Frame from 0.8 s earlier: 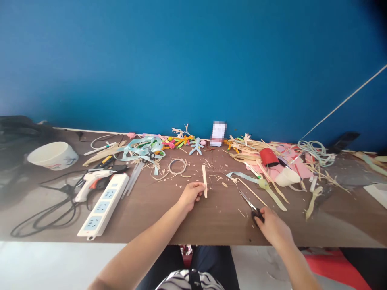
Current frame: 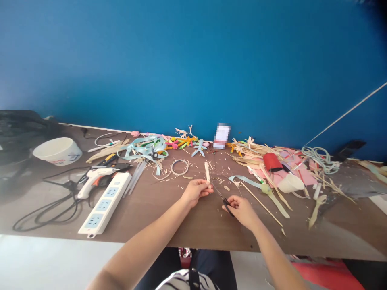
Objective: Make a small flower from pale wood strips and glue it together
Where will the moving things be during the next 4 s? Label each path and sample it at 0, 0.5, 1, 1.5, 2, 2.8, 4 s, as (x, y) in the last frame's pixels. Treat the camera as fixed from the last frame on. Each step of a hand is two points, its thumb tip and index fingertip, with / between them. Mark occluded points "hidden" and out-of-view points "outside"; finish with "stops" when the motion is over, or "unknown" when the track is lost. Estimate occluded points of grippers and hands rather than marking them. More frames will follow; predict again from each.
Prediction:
black-handled scissors: (224, 201) (224, 201) (227, 199) (227, 199) (230, 200) (227, 200) (231, 198)
flat pale wood strip: (208, 176) (211, 177) (214, 176) (212, 188) (211, 186) stops
right hand: (223, 206)/(227, 207) (223, 206)/(229, 208) (224, 203)/(232, 206) (224, 202)/(231, 205) (230, 204)/(235, 205) (225, 204)/(232, 205) (228, 200)/(234, 204)

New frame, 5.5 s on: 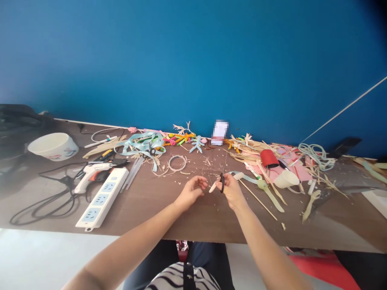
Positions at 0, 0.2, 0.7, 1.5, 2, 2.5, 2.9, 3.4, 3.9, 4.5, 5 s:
black-handled scissors: (222, 177) (219, 176) (216, 177) (214, 200) (216, 199) (216, 198) (215, 198) (219, 199) (220, 190) (215, 194) (216, 200)
flat pale wood strip: (213, 188) (211, 188) (211, 192) (204, 176) (205, 176) (205, 177) (206, 179) (205, 179) (210, 187) (211, 199) (208, 186)
left hand: (203, 190)/(209, 182) (209, 186)/(209, 188) (212, 191)/(210, 192) (204, 176)/(203, 179) (205, 176)/(205, 178) (206, 177)/(205, 179) (207, 179)/(205, 181) (206, 179)/(205, 181) (211, 189)/(211, 191) (212, 203)/(211, 202) (208, 187)/(206, 188)
right hand: (214, 184)/(221, 180) (212, 184)/(218, 179) (210, 186)/(216, 181) (209, 208)/(214, 205) (211, 206)/(220, 206) (211, 206)/(222, 207) (212, 206)/(221, 207) (216, 199)/(219, 206) (212, 192)/(217, 191) (211, 201)/(217, 197) (211, 207)/(217, 207)

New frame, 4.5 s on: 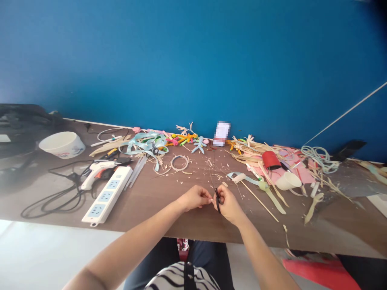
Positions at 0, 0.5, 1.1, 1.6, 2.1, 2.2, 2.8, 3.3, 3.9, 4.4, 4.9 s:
black-handled scissors: (216, 194) (217, 200) (218, 201) (219, 201) (221, 202) (221, 202) (219, 203) (215, 209) (215, 208) (214, 206) (214, 203)
flat pale wood strip: (212, 199) (209, 186) (210, 188) (210, 190) (212, 191) (211, 190) (206, 179) (205, 177) (205, 177) (207, 179) (210, 182)
left hand: (213, 202)/(212, 201) (209, 187)/(207, 188) (210, 190)/(209, 190) (209, 191)/(208, 192) (210, 192)/(208, 192) (210, 192)/(209, 192) (207, 178)/(205, 180) (205, 176)/(205, 179) (206, 177)/(206, 178) (208, 179)/(207, 181) (211, 183)/(209, 184)
right hand: (212, 201)/(218, 197) (212, 206)/(218, 207) (214, 206)/(221, 207) (215, 207)/(224, 207) (216, 206)/(224, 208) (216, 207)/(226, 208) (218, 207)/(220, 216) (215, 212)/(215, 221) (215, 212)/(215, 221) (214, 209)/(212, 217) (213, 204)/(211, 214)

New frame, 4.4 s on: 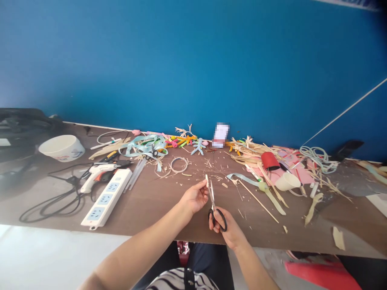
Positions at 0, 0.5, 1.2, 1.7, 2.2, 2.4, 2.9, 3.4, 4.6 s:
black-handled scissors: (213, 207) (213, 204) (244, 205) (283, 206) (315, 207) (249, 192) (220, 185) (224, 185) (282, 210)
flat pale wood strip: (207, 180) (210, 184) (216, 191) (206, 190) (208, 188) (209, 186) (210, 194) (211, 192) (205, 187)
left hand: (207, 180)/(206, 182) (210, 184)/(208, 186) (217, 192)/(214, 195) (207, 190)/(205, 194) (209, 188)/(206, 192) (211, 187)/(209, 190) (213, 191)/(212, 194) (210, 195)/(209, 196) (205, 189)/(203, 192)
right hand: (213, 210)/(212, 218) (212, 205)/(211, 216) (241, 205)/(242, 216) unknown

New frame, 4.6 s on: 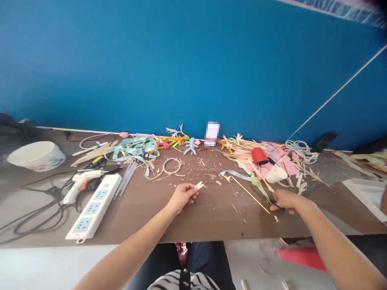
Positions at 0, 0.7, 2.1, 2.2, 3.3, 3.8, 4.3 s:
long thin wooden stick: (250, 195) (250, 195) (208, 184) (207, 186) (202, 190) stops
right hand: (273, 208)/(277, 204) (276, 208)/(280, 204) (201, 188)/(202, 191) (201, 189)/(202, 192) stops

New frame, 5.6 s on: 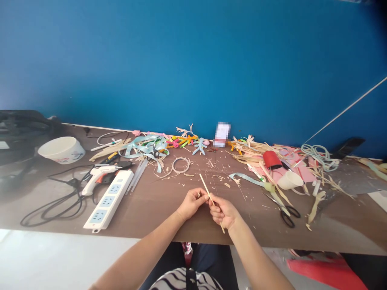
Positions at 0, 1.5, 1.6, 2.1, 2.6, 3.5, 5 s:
flat pale wood strip: (207, 196) (206, 195) (207, 195) (208, 190) (205, 195) (213, 191) (204, 174)
long thin wooden stick: (212, 202) (212, 202) (212, 202) (234, 186) (209, 197) (223, 190) (228, 178)
left hand: (209, 196)/(208, 200) (209, 195)/(208, 199) (209, 195)/(208, 199) (206, 191)/(204, 196) (208, 194)/(207, 198) (212, 194)/(210, 192) (206, 175)/(206, 177)
right hand: (210, 193)/(211, 203) (209, 190)/(211, 203) (208, 191)/(211, 203) (236, 177)/(231, 186) (208, 191)/(210, 205) (216, 187)/(217, 191) (220, 177)/(221, 177)

